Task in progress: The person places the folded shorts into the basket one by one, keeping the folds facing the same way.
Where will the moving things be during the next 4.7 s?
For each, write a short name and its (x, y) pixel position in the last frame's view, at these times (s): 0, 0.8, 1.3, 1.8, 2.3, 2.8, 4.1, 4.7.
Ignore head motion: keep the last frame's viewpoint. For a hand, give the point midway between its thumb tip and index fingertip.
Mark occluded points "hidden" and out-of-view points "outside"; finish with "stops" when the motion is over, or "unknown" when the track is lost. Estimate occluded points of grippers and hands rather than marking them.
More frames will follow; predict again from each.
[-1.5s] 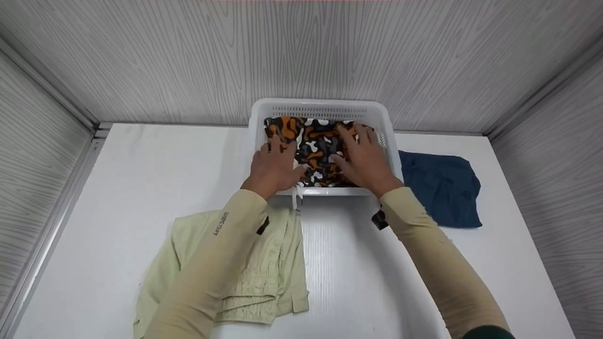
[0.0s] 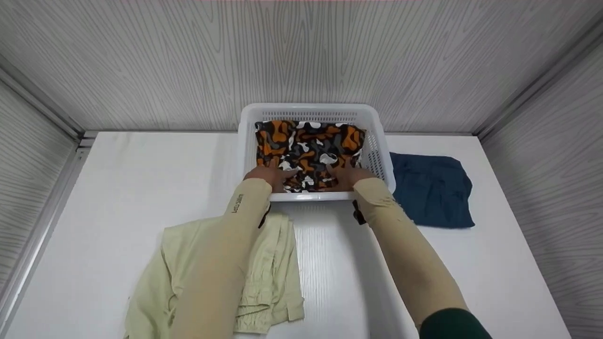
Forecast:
pale khaki shorts: (236, 274) (236, 274) (217, 274) (248, 277) (292, 277) (306, 275) (323, 275) (329, 276)
left hand: (286, 174) (276, 179) (249, 269) (284, 281) (328, 283) (346, 278) (274, 256) (273, 259)
right hand: (322, 172) (341, 167) (365, 225) (363, 251) (354, 255) (347, 254) (362, 259) (363, 261)

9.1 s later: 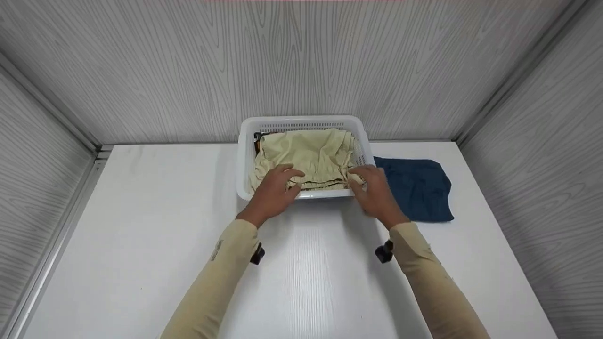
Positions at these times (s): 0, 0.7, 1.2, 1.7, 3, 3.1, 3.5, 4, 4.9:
dark teal shorts: (412, 189) (407, 193) (399, 217) (377, 242) (329, 272) (329, 274) (318, 278) (324, 278) (321, 270)
left hand: (299, 176) (279, 257) (294, 261) (309, 272) (271, 260) (277, 264) (297, 283) (284, 274) (289, 268)
right hand: (345, 171) (362, 203) (351, 229) (329, 252) (330, 248) (331, 252) (332, 257) (335, 271) (328, 283)

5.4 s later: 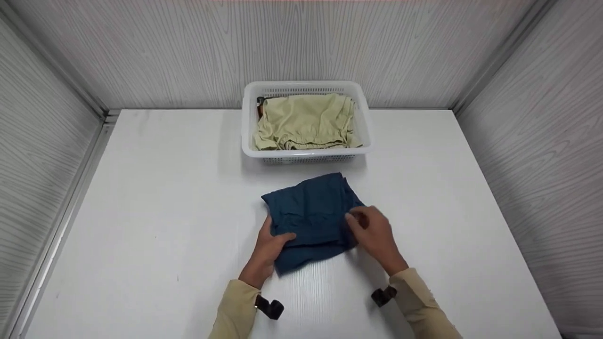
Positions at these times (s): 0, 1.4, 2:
dark teal shorts: (313, 219) (308, 209) (324, 192)
left hand: (278, 217) (269, 207) (279, 185)
right hand: (342, 212) (335, 198) (357, 179)

